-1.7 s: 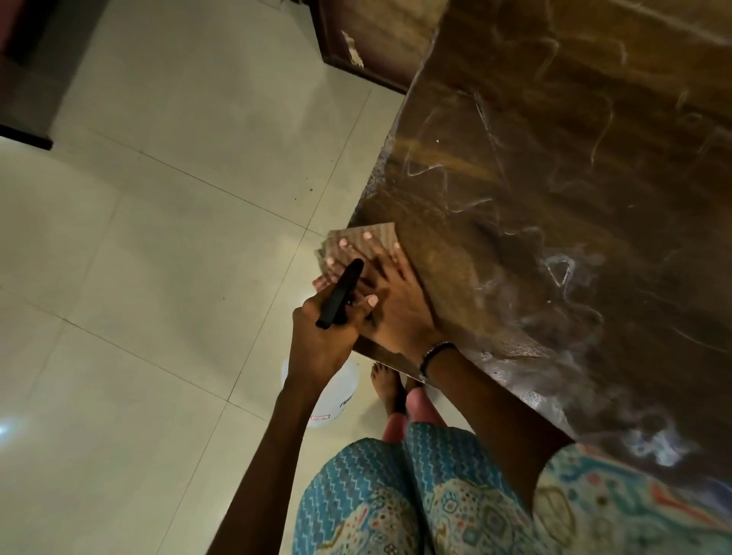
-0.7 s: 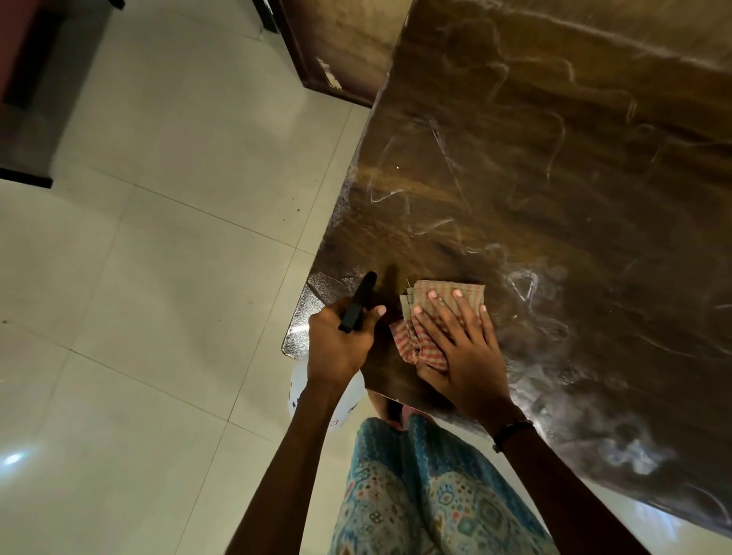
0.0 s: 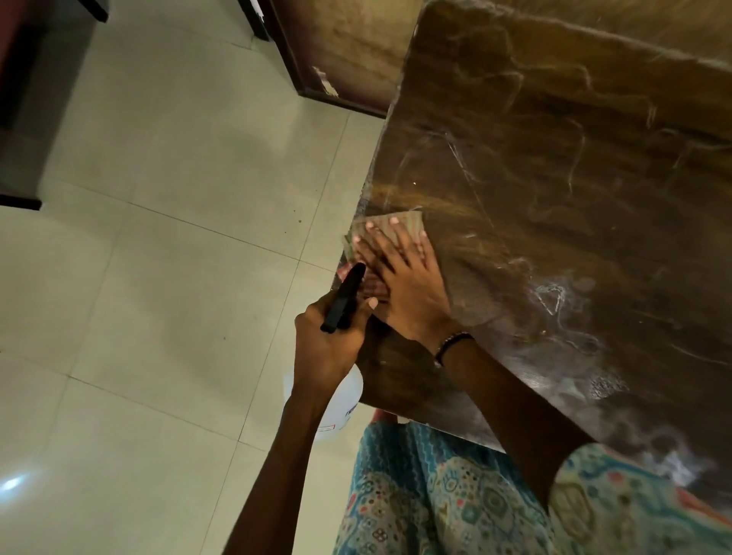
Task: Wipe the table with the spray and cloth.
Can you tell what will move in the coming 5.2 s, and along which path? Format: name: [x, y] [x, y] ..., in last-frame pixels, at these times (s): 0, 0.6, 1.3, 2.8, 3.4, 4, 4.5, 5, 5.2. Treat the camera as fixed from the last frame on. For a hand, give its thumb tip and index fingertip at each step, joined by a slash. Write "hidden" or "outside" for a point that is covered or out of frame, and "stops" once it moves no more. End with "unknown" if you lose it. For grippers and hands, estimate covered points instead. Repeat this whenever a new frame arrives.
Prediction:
white spray bottle with black nozzle: [341, 389] [318, 358] [341, 339] [341, 317] [377, 289] [368, 282] [369, 274] [377, 253] [385, 240]
folded beige and red checked cloth: [383, 252] [434, 273] [468, 278] [440, 212] [480, 230] [475, 199] [429, 204] [407, 145] [446, 178]
left hand: [371, 297]/[360, 294] [352, 269]/[345, 275] [396, 249]/[381, 256] [392, 231]/[378, 239] [437, 202]/[415, 212] [420, 195]/[403, 203] [422, 188]/[401, 198] [433, 170]/[407, 182] [449, 150]/[408, 158]
right hand: [360, 292]/[363, 241] [408, 307]/[415, 260] [441, 305]/[453, 262] [413, 245]/[421, 197] [453, 261]/[464, 217] [444, 231]/[457, 184] [409, 243]/[408, 197] [392, 190]/[386, 153] [428, 221]/[425, 177]

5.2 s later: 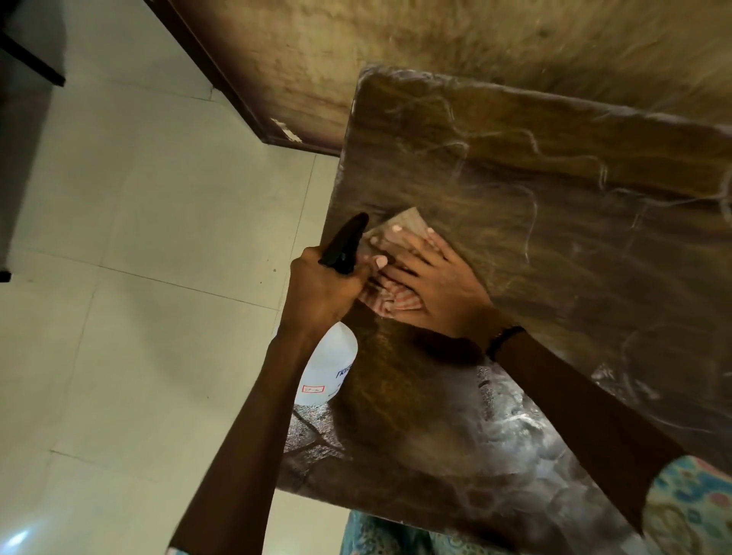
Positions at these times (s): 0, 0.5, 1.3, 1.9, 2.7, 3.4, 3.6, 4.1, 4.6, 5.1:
white spray bottle with black nozzle: [329, 349] [332, 328] [320, 299] [328, 255] [312, 229] [315, 260] [352, 249] [434, 228] [436, 243] [431, 287]
folded beige and red checked cloth: [397, 257] [441, 238] [402, 212] [390, 184] [364, 93] [391, 134] [462, 164] [618, 136] [521, 128] [530, 132]
left hand: [386, 252]/[351, 251] [380, 226]/[350, 235] [367, 202]/[331, 189] [387, 164]/[352, 160] [378, 129]/[344, 114] [381, 172]/[345, 163] [440, 166]/[400, 145] [534, 149]/[471, 132] [525, 161]/[470, 137] [517, 213]/[462, 198]
right hand: [383, 306]/[376, 257] [423, 278]/[421, 223] [390, 258]/[382, 208] [372, 229]/[371, 185] [340, 136]/[339, 88] [370, 178]/[371, 128] [438, 200]/[445, 151] [580, 160]/[604, 107] [502, 173]/[496, 122] [501, 173]/[506, 121]

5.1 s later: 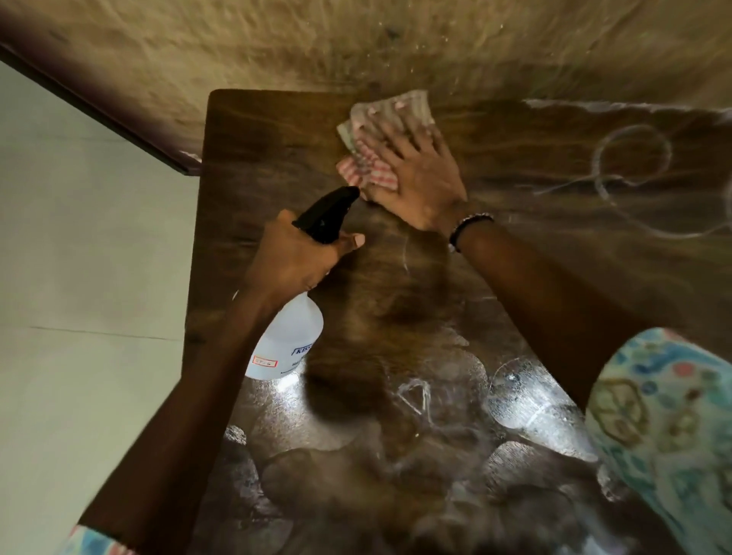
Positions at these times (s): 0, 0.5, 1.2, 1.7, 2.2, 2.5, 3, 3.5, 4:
white spray bottle with black nozzle: [293, 323] [315, 393] [297, 398] [297, 426] [320, 465] [341, 513] [304, 528] [290, 534] outside
folded beige and red checked cloth: [385, 140] [488, 164] [387, 261] [374, 238] [493, 224] [492, 225] [398, 263] [452, 312] [361, 380]
left hand: [364, 232]/[323, 219] [402, 309]/[355, 300] [371, 304]/[329, 280] [359, 331]/[325, 318] [393, 377]/[377, 371] [420, 421]/[405, 407] [368, 425]/[351, 413] [355, 438]/[333, 422] [364, 488]/[347, 458]
right hand: [363, 187]/[363, 131] [468, 207]/[471, 147] [377, 316]/[364, 264] [348, 284]/[350, 226] [462, 262]/[474, 202] [459, 261]/[474, 198] [373, 309]/[376, 248] [433, 358]/[428, 295] [356, 438]/[341, 379]

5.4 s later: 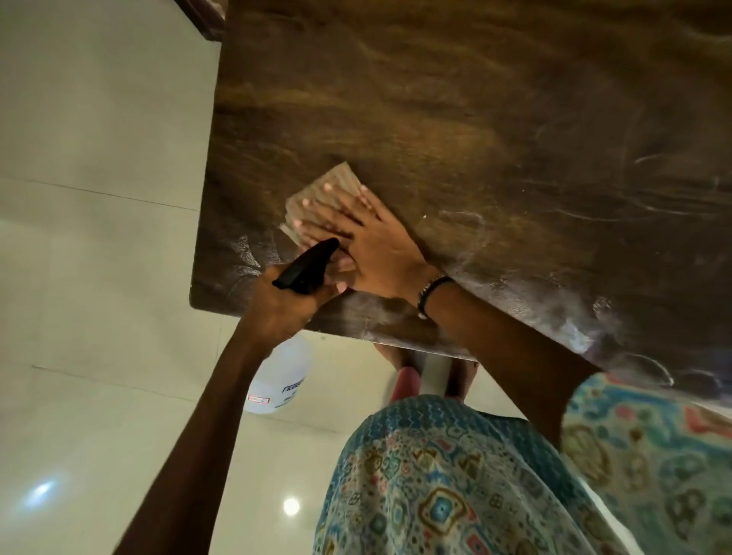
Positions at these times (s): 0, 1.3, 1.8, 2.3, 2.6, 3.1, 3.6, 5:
white spray bottle with black nozzle: [285, 360] [297, 421] [307, 448] [260, 448] [278, 439] [319, 432] [401, 431] [507, 448]
folded beige and red checked cloth: [325, 211] [468, 193] [439, 293] [258, 276] [386, 311] [366, 275] [432, 294] [600, 351]
left hand: [345, 280]/[334, 261] [400, 367]/[390, 368] [362, 363]/[349, 346] [293, 347]/[270, 337] [316, 343]/[301, 334] [378, 346]/[365, 323] [471, 362]/[461, 349] [559, 364]/[536, 357]
right hand: [329, 271]/[311, 225] [447, 234]/[449, 179] [419, 333]/[419, 280] [263, 326]/[249, 286] [376, 354]/[366, 305] [354, 320]/[345, 273] [420, 334]/[417, 291] [579, 397]/[576, 342]

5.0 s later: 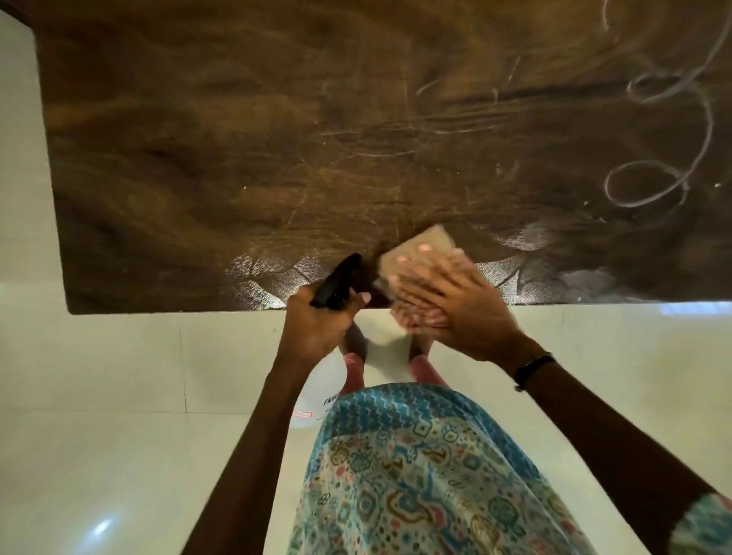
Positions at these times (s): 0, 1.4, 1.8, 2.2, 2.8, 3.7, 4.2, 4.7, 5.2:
white spray bottle with black nozzle: [324, 375] [325, 276] [302, 249] [293, 235] [305, 207] [275, 189] [271, 176] [298, 116] [307, 106]
folded beige and red checked cloth: [421, 275] [462, 195] [380, 196] [404, 140] [446, 145] [414, 124] [320, 54] [439, 50] outside
left hand: [365, 292]/[353, 290] [384, 180]/[348, 189] [353, 158]/[325, 162] [341, 140]/[317, 154] [367, 117]/[334, 130] [335, 99]/[317, 115] [330, 83]/[297, 94] [362, 23]/[330, 23] [366, 2]/[334, 23]
right hand: [408, 321]/[399, 271] [431, 229]/[445, 178] [367, 246]/[358, 200] [379, 180]/[386, 130] [435, 190]/[429, 137] [401, 168]/[396, 117] [313, 107]/[309, 71] [414, 93]/[424, 35] [410, 39]/outside

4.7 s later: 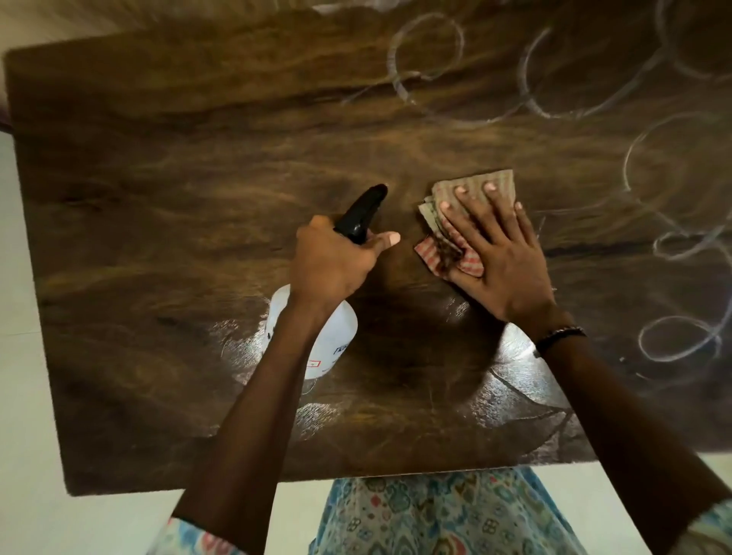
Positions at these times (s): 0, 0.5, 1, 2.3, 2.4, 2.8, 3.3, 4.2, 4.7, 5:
white spray bottle with black nozzle: [333, 325] [338, 297] [333, 277] [331, 199] [324, 194] [283, 193] [284, 222] [481, 236] [492, 202] [478, 190]
folded beige and red checked cloth: [467, 221] [466, 170] [425, 180] [453, 50] [416, 24] [314, 53] [356, 32] [645, 111] [614, 60] [535, 102]
left hand: [397, 227]/[361, 225] [396, 197]/[357, 200] [386, 169]/[348, 179] [388, 82]/[331, 87] [379, 71]/[328, 79] [327, 71]/[292, 68] [334, 109]/[295, 99] [581, 125]/[515, 133] [575, 90]/[503, 96] [562, 78]/[489, 90]
right hand: [442, 261]/[450, 203] [435, 207]/[446, 149] [416, 229]/[403, 180] [431, 95]/[432, 36] [389, 64]/[393, 12] [311, 115]/[297, 73] [332, 79]/[337, 20] [614, 152]/[630, 88] [575, 96]/[594, 36] [520, 155]/[513, 102]

